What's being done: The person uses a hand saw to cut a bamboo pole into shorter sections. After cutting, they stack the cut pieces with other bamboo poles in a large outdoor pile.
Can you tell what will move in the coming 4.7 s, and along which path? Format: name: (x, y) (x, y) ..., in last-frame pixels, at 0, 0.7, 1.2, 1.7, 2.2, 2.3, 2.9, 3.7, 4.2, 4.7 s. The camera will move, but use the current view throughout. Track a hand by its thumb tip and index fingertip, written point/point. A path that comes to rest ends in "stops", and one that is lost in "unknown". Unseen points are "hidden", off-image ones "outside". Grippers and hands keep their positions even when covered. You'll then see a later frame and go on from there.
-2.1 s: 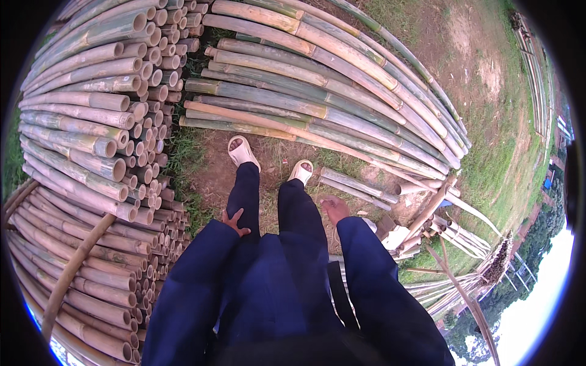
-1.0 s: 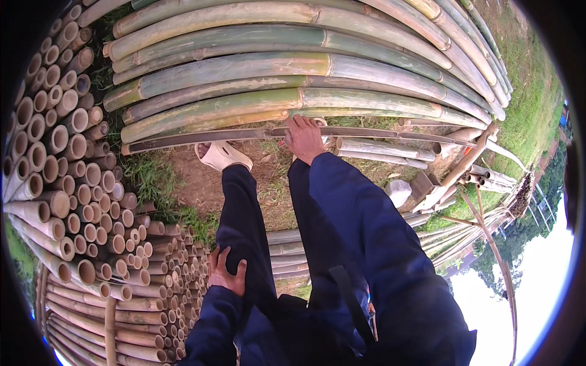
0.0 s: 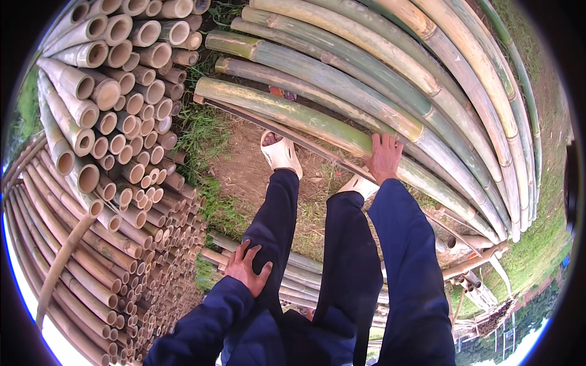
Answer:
green bamboo pole with an orange patch: (343, 136) (291, 73) (171, 25) (361, 126) (361, 126) (356, 135) (335, 125) (180, 51) (96, 22) (100, 22)
left hand: (269, 267)/(258, 247) (283, 257)/(270, 237) (266, 250)/(258, 232) (272, 255)/(262, 237) (272, 258)/(265, 241) (273, 261)/(265, 244) (284, 269)/(270, 251) (289, 254)/(274, 236) (282, 248)/(272, 229) (278, 249)/(269, 231)
right hand: (367, 158)/(376, 137) (387, 183)/(403, 139) (98, 54)/(83, 19) (479, 195)/(485, 187) (458, 224)/(463, 218) (459, 220)/(469, 212) (441, 202)/(452, 184) (456, 253)/(478, 235) (74, 81)/(98, 28) (133, 27)/(188, 8)

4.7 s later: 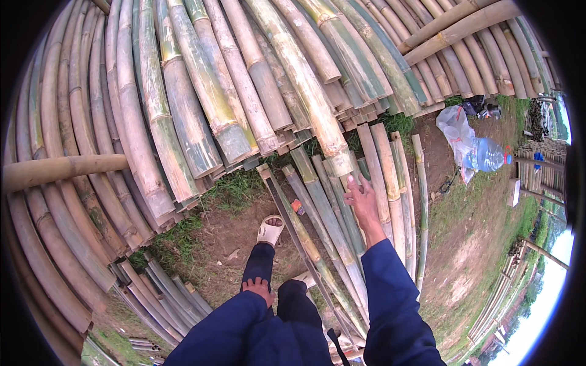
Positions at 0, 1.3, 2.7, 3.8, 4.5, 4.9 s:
green bamboo pole with an orange patch: (298, 73) (279, 56) hidden (289, 67) stops
yellow-green bamboo pole: (313, 252) (313, 252) (302, 249) (285, 190) (309, 239) (307, 244)
left hand: (274, 295)/(263, 283) (265, 290)/(255, 278) (263, 307)/(258, 294) (266, 297)/(255, 283) (260, 298)/(254, 286) (261, 309)/(257, 295)
right hand: (351, 177)/(353, 180) (311, 114)/(307, 123) (316, 275)/(327, 269) (316, 248)/(328, 235) (328, 306)/(331, 303) (335, 290)/(349, 280)

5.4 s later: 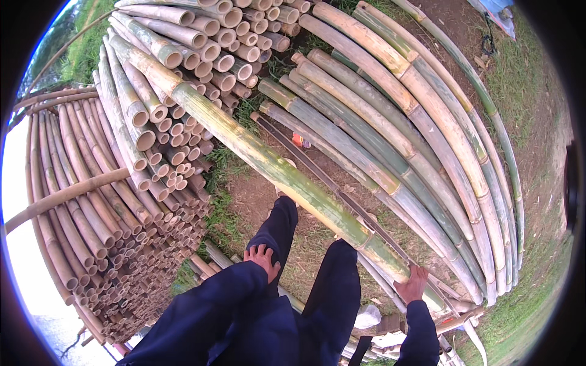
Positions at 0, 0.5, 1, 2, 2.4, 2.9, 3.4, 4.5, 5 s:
yellow-green bamboo pole: (270, 165) (179, 92) (160, 83) (152, 66) (139, 62) stops
thick grey-blue bamboo pole: (389, 183) (389, 183) (389, 183) (389, 183) (389, 183) (389, 183) (382, 184) (333, 156) (259, 31)
left hand: (278, 265)/(269, 249) (271, 252)/(266, 239) (273, 251)/(268, 238) (261, 243)/(258, 233) (258, 243)/(255, 232) (270, 263)/(264, 250) (279, 272)/(271, 258) (286, 255)/(276, 242) (268, 246)/(263, 236)
right hand: (397, 282)/(409, 267) (228, 167)/(262, 141) (259, 137)/(274, 137) (173, 89)/(174, 99) (303, 179)/(310, 178) (414, 203)/(425, 192) (385, 195)/(393, 178) (401, 245)/(415, 215) (220, 49)/(220, 17)

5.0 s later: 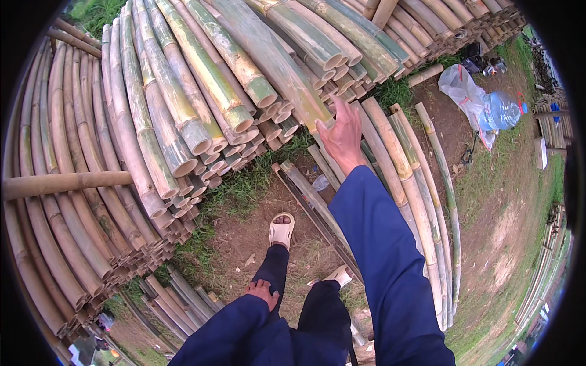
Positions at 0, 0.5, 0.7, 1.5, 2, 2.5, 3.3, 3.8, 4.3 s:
thick grey-blue bamboo pole: (298, 91) (325, 199) (325, 199) (305, 210) (298, 163) (268, 93) (228, 32) (223, 30) (223, 30)
left hand: (277, 294)/(266, 284) (289, 290)/(283, 283) (309, 297)/(308, 291) (286, 310)/(280, 299) (293, 308)/(282, 293) (293, 296)/(282, 282) (288, 290)/(280, 276) (285, 285)/(278, 273) (285, 286)/(277, 275)
right hand: (315, 129)/(331, 101) (356, 303)/(360, 296) (376, 307)/(378, 304) (393, 316)/(391, 315) (423, 333)/(421, 333) (398, 259)/(391, 256) (271, 75)/(274, 76) (286, 58)/(287, 70) (280, 65)/(281, 70)

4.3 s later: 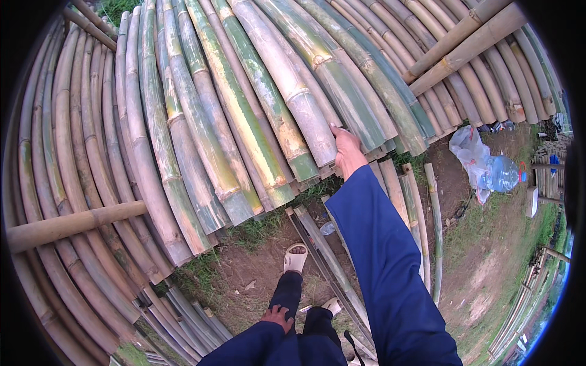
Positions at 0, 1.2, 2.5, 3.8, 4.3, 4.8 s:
slender grey-brown bamboo pole with green patches: (334, 265) (334, 265) (347, 288) (395, 178) (379, 201) (353, 136)
smooth tan bamboo pole: (307, 82) (328, 103) hidden (320, 89) stops
left hand: (293, 321)/(286, 310) (290, 321)/(284, 308) (286, 335)/(285, 324) (285, 316)/(279, 304) (283, 314)/(280, 304) (299, 317)/(288, 306)
right hand: (330, 126)/(328, 129) (354, 161)/(353, 160) (353, 304)/(356, 298) (380, 202)/(401, 186) (396, 278)/(405, 270) (374, 272)/(387, 259)

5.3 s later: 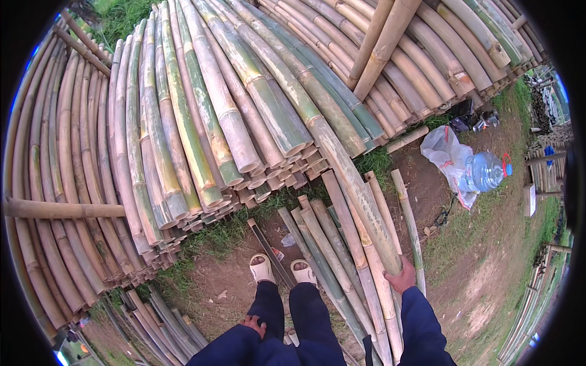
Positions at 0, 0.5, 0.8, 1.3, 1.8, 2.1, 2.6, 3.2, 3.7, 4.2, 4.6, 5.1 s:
slender grey-brown bamboo pole with green patches: (320, 133) (324, 134) (344, 131) (324, 105) (312, 87) (306, 85) (286, 59) stops
left hand: (266, 325)/(258, 317) (264, 327)/(257, 319) (262, 325)/(256, 317) (261, 324)/(255, 317) (264, 325)/(257, 318) (264, 328)/(258, 321) (266, 328)/(259, 320) (250, 297)/(243, 296) (218, 297)/(214, 294) (211, 285)/(207, 279) (225, 282)/(228, 284) (205, 280)/(203, 274)
right hand: (384, 273)/(396, 257) (340, 83)/(347, 65) (423, 205)/(425, 200) (389, 217)/(384, 220) (382, 195)/(367, 199) (360, 149)/(340, 161) (360, 198)/(357, 203) (358, 305)/(355, 305) (332, 326)/(338, 320) (313, 354)/(318, 349) (303, 361)/(309, 353) outside/(296, 362)

